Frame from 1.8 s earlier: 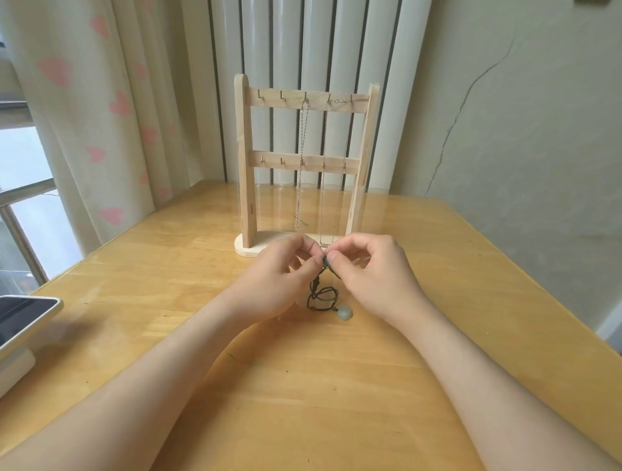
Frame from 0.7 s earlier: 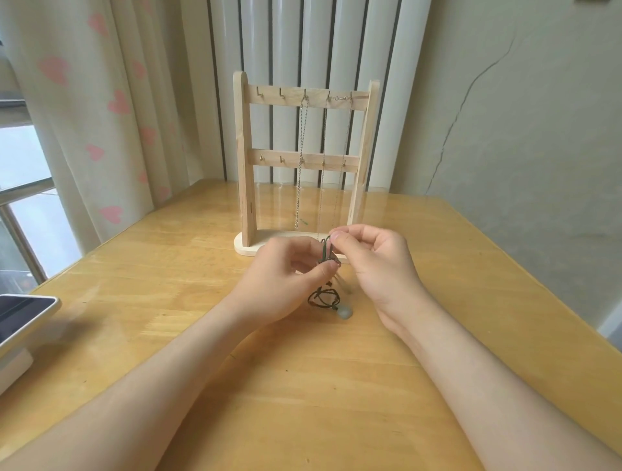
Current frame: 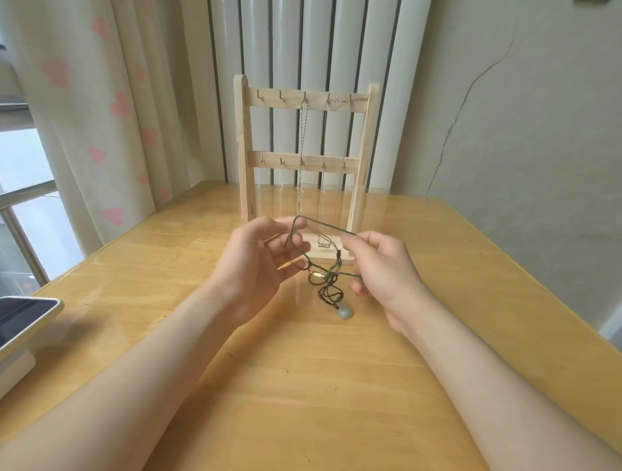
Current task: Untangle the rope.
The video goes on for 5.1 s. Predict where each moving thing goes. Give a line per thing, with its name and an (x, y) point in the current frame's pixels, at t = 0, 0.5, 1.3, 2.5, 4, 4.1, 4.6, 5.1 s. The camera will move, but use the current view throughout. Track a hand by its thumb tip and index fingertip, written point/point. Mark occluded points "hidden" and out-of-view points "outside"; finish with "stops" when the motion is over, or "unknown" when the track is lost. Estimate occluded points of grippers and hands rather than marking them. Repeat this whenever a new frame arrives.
dark green cord necklace with jade pendant: (328, 274) (325, 273) (311, 250) (320, 261) (325, 261) (326, 258) (341, 256) (337, 253)
left hand: (286, 232)/(307, 229) (301, 254)/(310, 220) (313, 243)/(316, 242) (312, 248)/(324, 274) (288, 267)/(311, 270) (290, 270)/(311, 267) (312, 284)/(319, 271) (312, 259)/(318, 271)
right hand: (345, 238)/(345, 249) (369, 216)/(332, 257) (351, 246)/(348, 203) (329, 276)/(322, 222) (344, 248)/(336, 248) (350, 245)/(341, 239) (372, 237)/(380, 223) (356, 244)/(345, 234)

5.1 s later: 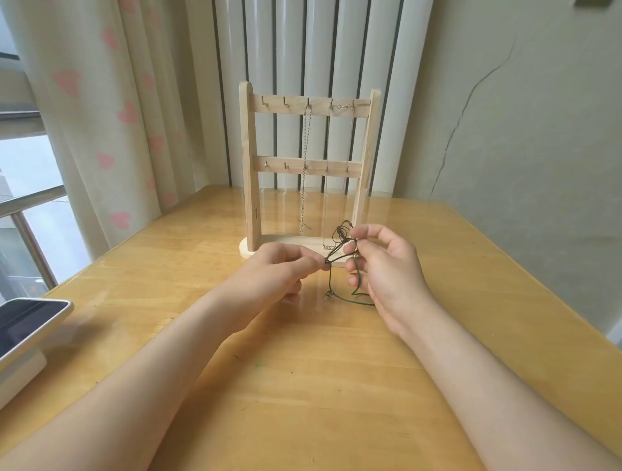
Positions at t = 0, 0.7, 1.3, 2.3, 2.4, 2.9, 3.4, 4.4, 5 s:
dark green cord necklace with jade pendant: (340, 255) (321, 282) (306, 276) (313, 280) (315, 277) (325, 272) (328, 277) (321, 286) (323, 290)
left hand: (316, 261)/(322, 274) (319, 253)/(319, 266) (285, 279)/(289, 270) (286, 269)/(296, 273) (296, 268)/(302, 277) (321, 258)/(316, 270) (322, 260)/(321, 262) (309, 269)/(308, 280) (309, 273)/(306, 288)
right hand: (360, 247)/(348, 237) (318, 277)/(313, 280) (371, 220)/(369, 227) (364, 271)/(351, 274) (357, 264)/(346, 277) (363, 257)/(340, 259) (331, 265)/(328, 265) (331, 269)/(319, 266) (328, 272)/(322, 277)

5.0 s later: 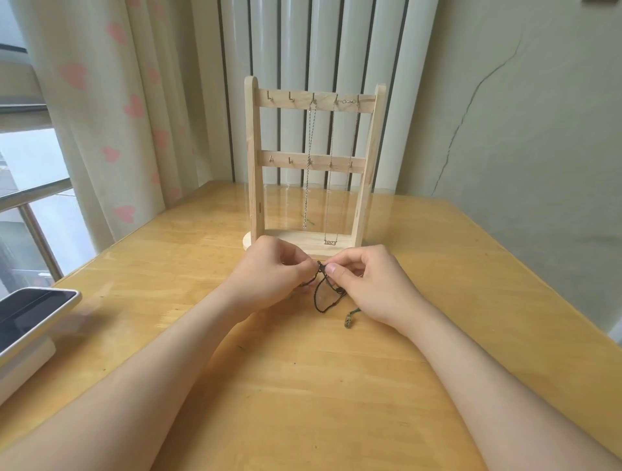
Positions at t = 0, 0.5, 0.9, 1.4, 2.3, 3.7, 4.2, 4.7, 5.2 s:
dark green cord necklace with jade pendant: (326, 284) (330, 289) (334, 276) (322, 268) (327, 253) (328, 269) (318, 262) (315, 262) (315, 268)
left hand: (312, 267)/(310, 282) (327, 267)/(322, 271) (316, 257)/(315, 271) (294, 243)/(294, 256) (309, 236)/(298, 251) (318, 250)/(307, 265) (294, 237)/(295, 246) (292, 246)/(311, 253) (296, 266)/(323, 250)
right hand: (331, 267)/(325, 272) (334, 267)/(330, 274) (358, 247)/(352, 255) (361, 246)/(359, 233) (363, 251)/(365, 225) (392, 232)/(389, 227) (378, 259)/(364, 255) (373, 282)/(354, 255) (319, 272)/(324, 267)

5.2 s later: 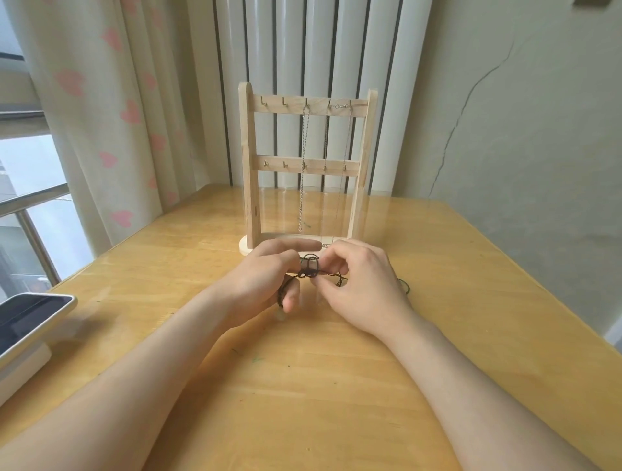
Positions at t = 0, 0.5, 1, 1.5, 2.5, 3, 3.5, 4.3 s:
dark green cord necklace with jade pendant: (310, 271) (309, 277) (307, 273) (308, 275) (309, 250) (308, 259) (326, 268) (321, 274)
left hand: (291, 269)/(318, 253) (288, 280)/(324, 249) (307, 258)/(308, 273) (295, 244)/(295, 252) (297, 255)/(305, 229) (306, 258)/(307, 242) (314, 261)/(316, 261) (312, 260)/(309, 258)
right hand: (313, 275)/(318, 270) (330, 275)/(322, 270) (350, 254)/(339, 259) (345, 256)/(340, 240) (335, 254)/(335, 249) (322, 254)/(323, 258) (341, 236)/(332, 247) (325, 251)/(319, 253)

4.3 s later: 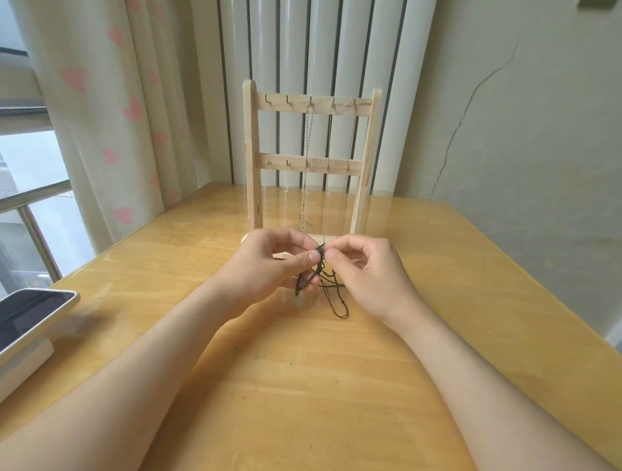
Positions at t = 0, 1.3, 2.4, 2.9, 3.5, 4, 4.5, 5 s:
dark green cord necklace with jade pendant: (324, 273) (341, 243) (324, 267) (327, 268) (335, 273) (337, 281) (323, 269) (319, 253)
left hand: (314, 259)/(311, 257) (296, 244)/(281, 264) (313, 262)/(335, 267) (307, 235)/(310, 239) (302, 252)/(301, 245) (322, 259)/(318, 267) (292, 240)/(291, 242) (275, 223)/(279, 242)
right hand: (328, 250)/(322, 252) (384, 225)/(376, 231) (365, 234)/(360, 239) (368, 269)/(348, 249) (349, 252)/(344, 239) (344, 237)/(348, 223) (351, 232)/(349, 229) (371, 226)/(375, 244)

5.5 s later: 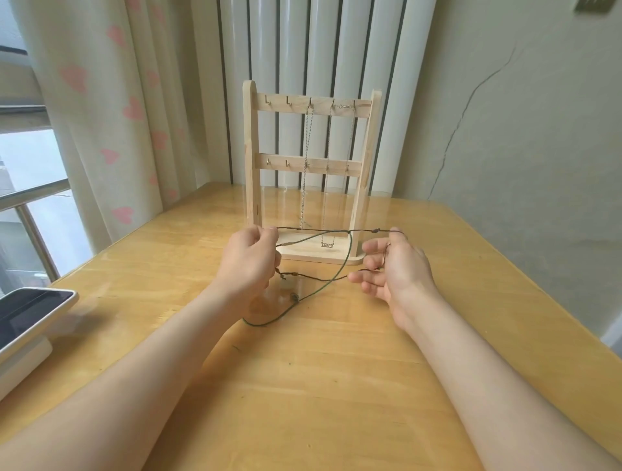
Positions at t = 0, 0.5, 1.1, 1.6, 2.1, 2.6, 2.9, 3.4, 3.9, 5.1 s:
dark green cord necklace with jade pendant: (319, 267) (313, 264) (305, 267) (306, 269) (314, 269) (319, 274) (320, 281) (313, 281) (315, 278) (310, 270)
left hand: (271, 227)/(272, 246) (292, 229)/(280, 243) (303, 254)/(306, 234) (304, 253)/(306, 241) (306, 263)/(314, 235) (312, 260)/(317, 238) (318, 277)/(335, 248) (308, 275)/(333, 243) (305, 262)/(318, 246) (272, 222)/(295, 261)
right hand: (394, 233)/(363, 251) (373, 237)/(362, 235) (353, 261)/(348, 256) (310, 270)/(310, 280) (317, 257)/(323, 255) (323, 262)/(324, 268) (322, 274)/(323, 277) (325, 273)/(317, 261) (323, 254)/(325, 258) (326, 252)/(320, 259)

